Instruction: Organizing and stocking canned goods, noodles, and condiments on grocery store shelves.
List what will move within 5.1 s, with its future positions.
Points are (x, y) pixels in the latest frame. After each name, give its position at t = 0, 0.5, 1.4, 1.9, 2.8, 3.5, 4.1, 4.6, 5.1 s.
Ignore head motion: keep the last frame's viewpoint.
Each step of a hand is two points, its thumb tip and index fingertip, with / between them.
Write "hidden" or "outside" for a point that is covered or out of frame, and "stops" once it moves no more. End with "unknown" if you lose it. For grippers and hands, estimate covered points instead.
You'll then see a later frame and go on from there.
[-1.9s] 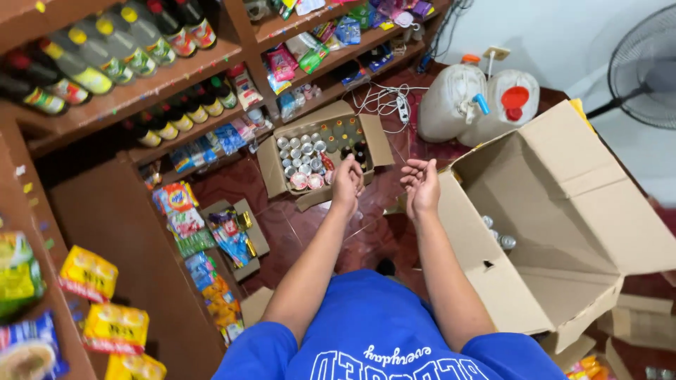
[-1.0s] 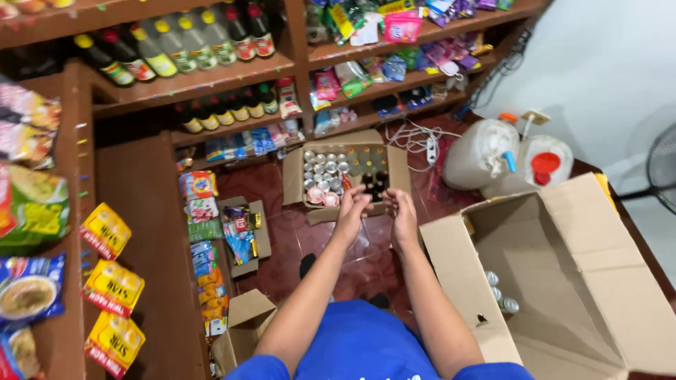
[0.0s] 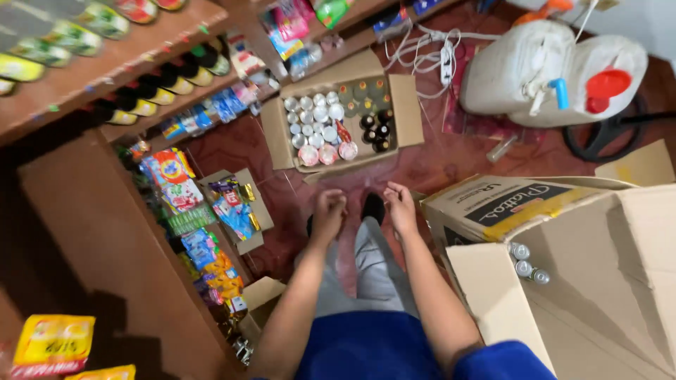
red instant noodle packet: (343, 132) (343, 132) (336, 136) (323, 101) (336, 109) (329, 105) (329, 103) (323, 103) (301, 99)
blue instant noodle packet: hidden hidden (341, 127) (348, 123) (358, 115) (352, 109) (345, 110) (350, 105) (332, 94)
left hand: (345, 202)/(342, 196) (345, 174)/(339, 166) (340, 143)/(338, 140) (327, 106)/(317, 102) (334, 114)/(325, 106) (329, 110)/(317, 102) (326, 107)/(322, 102) (308, 110)/(321, 96) (303, 107)/(295, 91)
right hand: (389, 192)/(388, 183) (370, 164)/(370, 162) (341, 142)/(343, 137) (355, 130)/(361, 129) (356, 127)/(367, 117) (354, 121)/(358, 113) (335, 123)/(355, 93) (355, 109)/(362, 96) (334, 99)/(341, 85)

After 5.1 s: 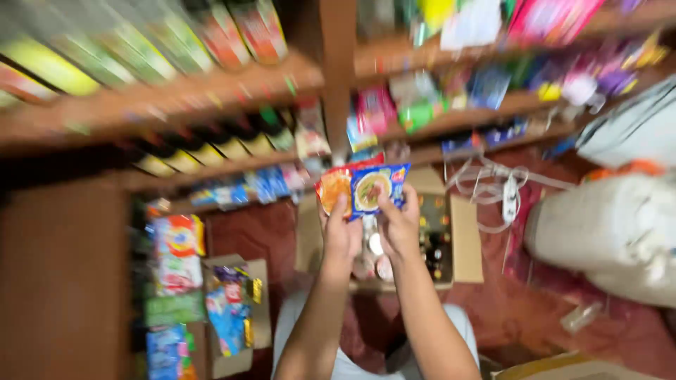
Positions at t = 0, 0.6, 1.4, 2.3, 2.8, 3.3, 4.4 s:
red instant noodle packet: (338, 188) outside hidden hidden hidden hidden hidden
blue instant noodle packet: (378, 189) (275, 85) outside hidden hidden hidden hidden
left hand: (342, 195)/(336, 176) (39, 65)/(98, 19) unknown
right hand: (382, 194)/(391, 181) (270, 103)/(332, 54) unknown

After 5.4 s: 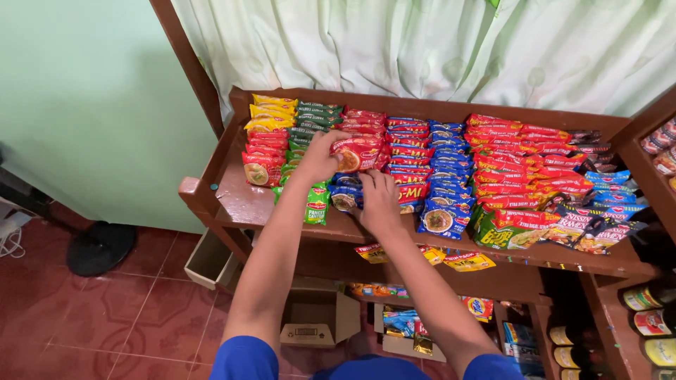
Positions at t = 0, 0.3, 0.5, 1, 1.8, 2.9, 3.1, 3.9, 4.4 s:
red instant noodle packet: (359, 154) (360, 156) (361, 162) (367, 173) (368, 178) (361, 172) stops
blue instant noodle packet: (348, 197) (344, 202) (343, 206) (342, 211) (347, 216) (355, 210) stops
left hand: (341, 157)/(346, 136) (343, 161)/(344, 143) (341, 164)/(346, 148) (345, 165)/(353, 154) (349, 185)/(354, 174) (338, 207)/(348, 196) (342, 216)/(349, 201) (359, 239)/(352, 211) (355, 246)/(346, 217)
right hand: (352, 211)/(362, 175) (351, 215)/(357, 169) (353, 213)/(354, 182) (345, 225)/(351, 187) (349, 234)/(357, 185) (353, 222)/(364, 201) (354, 223)/(363, 200) (361, 233)/(367, 201) (359, 238)/(371, 206)

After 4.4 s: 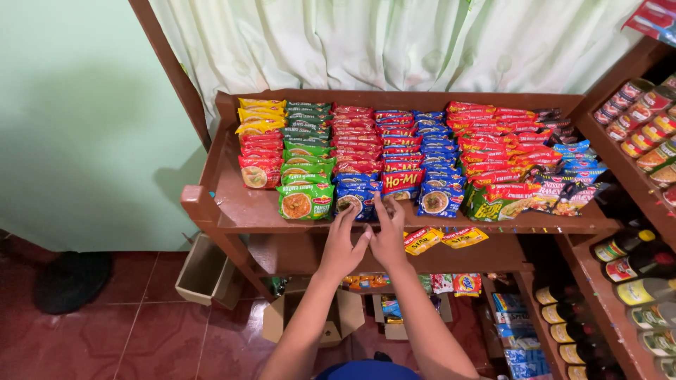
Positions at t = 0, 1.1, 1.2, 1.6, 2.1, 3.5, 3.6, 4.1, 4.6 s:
left hand: (368, 234)/(356, 207) (484, 331)/(483, 311) (502, 350)/(500, 331) outside outside outside outside outside outside
right hand: (367, 227)/(378, 194) (482, 325)/(517, 313) (500, 340)/(535, 333) outside outside outside outside outside outside

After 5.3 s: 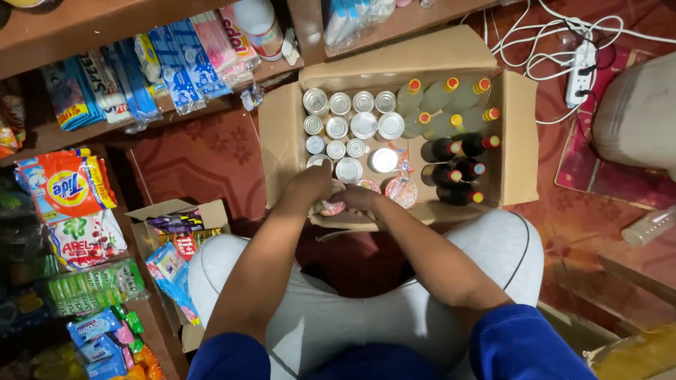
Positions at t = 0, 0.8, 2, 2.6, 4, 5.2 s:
red-lidded Cup Noodles cup: (331, 203) (338, 194) (400, 102) (453, 84) (386, 121) (367, 93)
red-lidded Cup Noodles cup: (367, 191) (367, 191) (367, 191) (367, 191) (367, 191) (428, 153)
left hand: (326, 189)/(328, 166) (346, 188)/(327, 159) (368, 132)/(360, 105) (402, 159)/(372, 90) (398, 155)/(371, 98) (388, 140)/(379, 96)
right hand: (328, 200)/(335, 197) (342, 195)/(344, 196) (424, 96)/(390, 89) (493, 75)/(457, 51) (439, 95)/(430, 94) (433, 190)/(436, 133)

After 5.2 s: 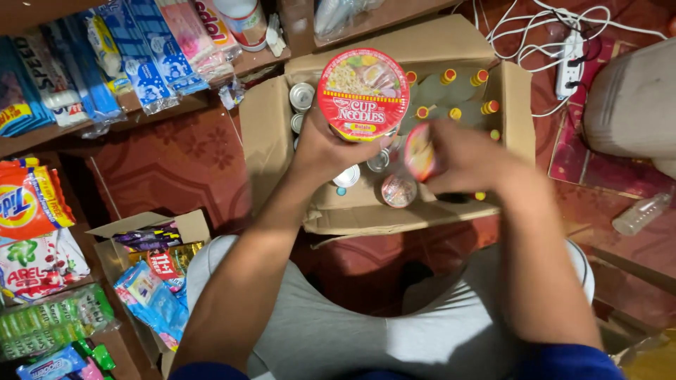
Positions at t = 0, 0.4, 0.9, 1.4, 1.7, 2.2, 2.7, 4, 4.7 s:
red-lidded Cup Noodles cup: (363, 95) (384, 133) (375, 137) (376, 123) (371, 109) (360, 99) (367, 95) (340, 100) (354, 123)
red-lidded Cup Noodles cup: (419, 153) (441, 131) (429, 114) (438, 99) (435, 94) (423, 80) (437, 75) (378, 67) (356, 107)
left hand: (388, 142)/(377, 97) (391, 174)/(388, 108) (398, 177)/(390, 109) (406, 163)/(388, 95) (405, 134)/(373, 93) (388, 116)/(345, 90) (390, 114)/(351, 86) (369, 127)/(326, 72) (323, 133)/(287, 101)
right hand: (430, 191)/(429, 134) (466, 161)/(449, 76) (428, 172)/(442, 66) (382, 151)/(466, 66) (370, 131)/(461, 80) (356, 109)/(445, 67) (368, 110)/(438, 71) (343, 138)/(354, 89) (343, 140)/(358, 98)

